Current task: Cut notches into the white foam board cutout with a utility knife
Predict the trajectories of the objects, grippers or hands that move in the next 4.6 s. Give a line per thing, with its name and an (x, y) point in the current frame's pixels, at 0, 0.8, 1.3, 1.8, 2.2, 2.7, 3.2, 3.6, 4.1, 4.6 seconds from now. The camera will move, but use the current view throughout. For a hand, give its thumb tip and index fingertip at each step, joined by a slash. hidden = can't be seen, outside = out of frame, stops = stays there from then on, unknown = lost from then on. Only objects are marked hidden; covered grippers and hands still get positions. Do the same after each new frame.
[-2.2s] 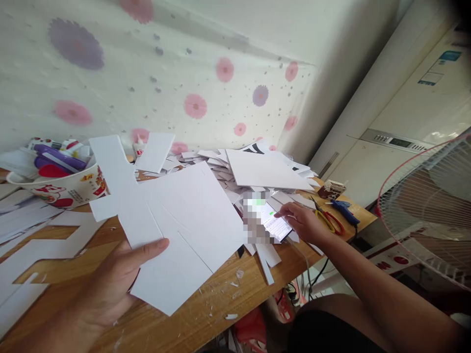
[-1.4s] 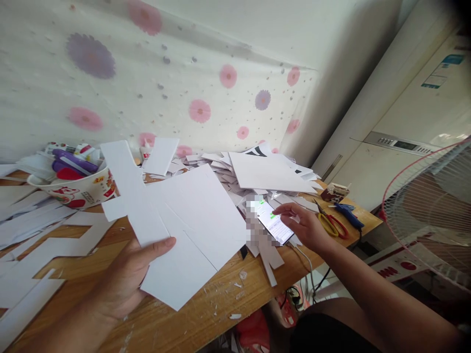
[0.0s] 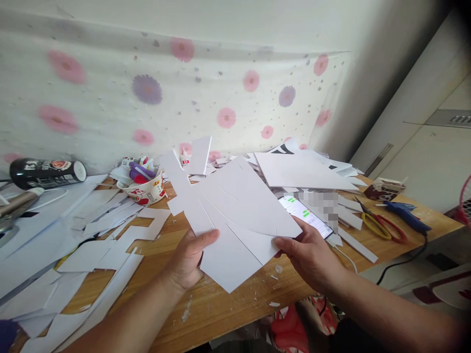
large white foam board cutout: (232, 216) (230, 211) (222, 207) (214, 204) (202, 202) (197, 272) (195, 252) stops
black utility knife: (277, 237) (277, 237) (277, 237) (277, 237) (277, 237) (277, 237) (264, 224) (272, 205) (252, 224) (250, 232)
curved triangular foam scrap: hidden (255, 246) (269, 240) (259, 226) (252, 216) stops
left hand: (223, 233)/(226, 214) (220, 232)/(225, 226) (214, 225)/(219, 215) (212, 217)/(216, 214) (213, 215)/(210, 213) outside (219, 309)/(232, 275) (231, 306)/(235, 273) outside/(237, 274) (243, 331)/(241, 275)
right hand: (274, 241)/(273, 228) (271, 247)/(273, 260) (275, 236)/(271, 239) (270, 240)/(266, 244) (255, 260)/(242, 238) (248, 251)/(241, 254) (262, 222)/(265, 213) (266, 208)/(267, 197) (248, 236)/(252, 225) (248, 245)/(247, 236)

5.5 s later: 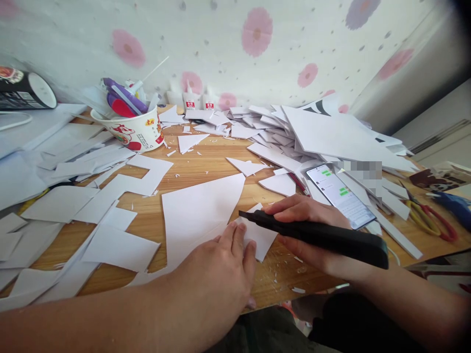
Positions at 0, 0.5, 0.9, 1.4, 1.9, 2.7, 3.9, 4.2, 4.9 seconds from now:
black utility knife: (316, 235) (325, 247) (330, 248) (349, 248) (372, 264) (395, 250) (336, 267) (341, 266) (366, 270)
left hand: (250, 299)/(250, 243) (248, 308)/(249, 243) (249, 320)/(248, 242) (246, 323)/(248, 243) (248, 315)/(248, 242) (248, 319)/(246, 246) (248, 324)/(255, 245) (245, 323)/(255, 246) (244, 318)/(252, 245)
right hand: (281, 238)/(278, 226) (287, 244)/(281, 235) (297, 247)/(289, 240) (308, 246)/(301, 241) (328, 257)/(320, 254) (333, 247)/(335, 231) (299, 259)/(289, 246) (306, 258)/(294, 249) (324, 266)/(316, 257)

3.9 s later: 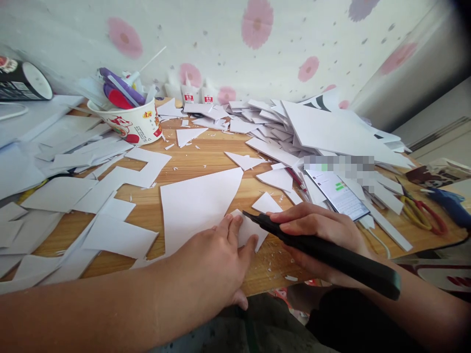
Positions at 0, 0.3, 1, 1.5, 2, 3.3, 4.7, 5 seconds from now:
large white foam board cutout: (199, 211) (199, 209) (198, 210) (198, 209) (199, 212) (199, 232) (215, 303) (233, 271)
black utility knife: (322, 251) (325, 250) (348, 254) (379, 278) (394, 246) (275, 267) (357, 256) (290, 204)
left hand: (242, 309)/(251, 236) (239, 309)/(251, 237) (238, 304)/(248, 237) (240, 304)/(248, 239) (250, 322)/(243, 266) (173, 266)/(171, 223) (112, 352)/(169, 293) (158, 279)/(205, 254)
right hand: (292, 248)/(282, 235) (298, 248)/(286, 237) (314, 255)/(307, 245) (336, 280)/(329, 259) (332, 239)/(338, 227) (279, 271)/(271, 263) (355, 276)/(348, 275) (296, 213)/(290, 211)

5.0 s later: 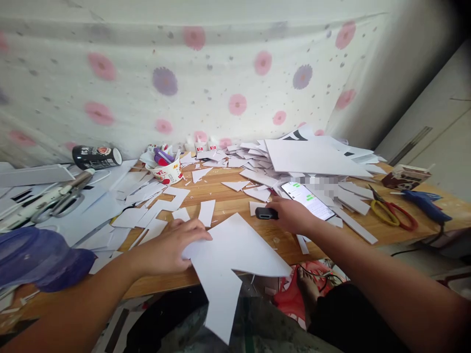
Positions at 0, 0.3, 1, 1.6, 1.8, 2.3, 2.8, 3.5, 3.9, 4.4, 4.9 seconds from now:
large white foam board cutout: (228, 257) (230, 237) (225, 245) (225, 248) (225, 248) (226, 248) (226, 247) (228, 247) stops
black utility knife: (269, 213) (266, 203) (249, 216) (239, 239) (238, 239) (235, 239) (231, 250) (236, 255) (236, 257) (240, 266) (244, 272)
left hand: (185, 258)/(210, 245) (196, 242)/(218, 226) (208, 244)/(220, 220) stops
right hand: (273, 219)/(270, 219) (263, 207)/(266, 209) (228, 223)/(235, 214) (221, 242)/(221, 231) (220, 242)/(220, 231) (218, 240)/(216, 232) (217, 249)/(208, 237) (220, 254)/(212, 241) (221, 257)/(212, 243) (226, 264)/(216, 248) (232, 270)/(219, 251)

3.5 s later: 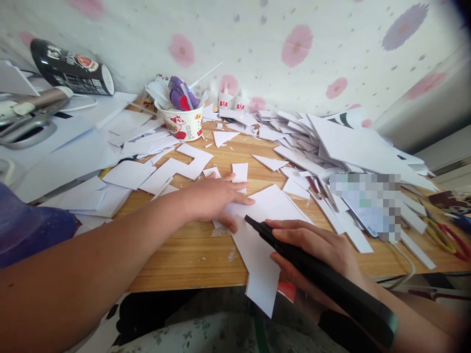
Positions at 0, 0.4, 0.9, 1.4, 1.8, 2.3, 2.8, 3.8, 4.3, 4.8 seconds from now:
black utility knife: (321, 275) (325, 280) (335, 298) (341, 308) (343, 315) (345, 322) (345, 325) (384, 271) (319, 190) (295, 191)
right hand: (277, 259)/(271, 239) (280, 264)/(274, 244) (288, 275)/(280, 253) (293, 285)/(286, 259) (301, 295)/(291, 268) (308, 307)/(300, 276) (313, 308)/(305, 283) (335, 291)/(319, 246) (295, 188)/(297, 188) (269, 191)/(279, 193)

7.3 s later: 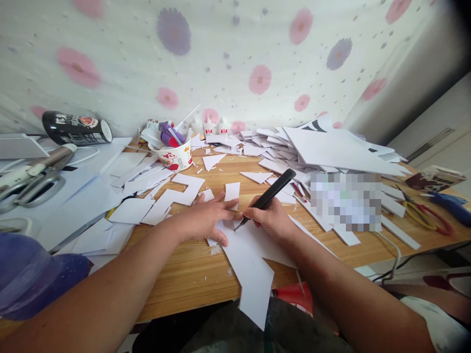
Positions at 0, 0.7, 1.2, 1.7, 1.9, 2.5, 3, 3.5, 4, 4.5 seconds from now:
black utility knife: (268, 196) (270, 197) (270, 196) (273, 196) (273, 195) (277, 196) (300, 220) (294, 228) (298, 258) (305, 262)
right hand: (244, 211)/(248, 215) (243, 212)/(248, 214) (245, 211)/(251, 216) (248, 210)/(254, 211) (248, 210)/(255, 211) (252, 205)/(262, 210) (257, 223)/(261, 218) (253, 225)/(256, 221) (254, 239)/(255, 236) (258, 245)/(258, 240)

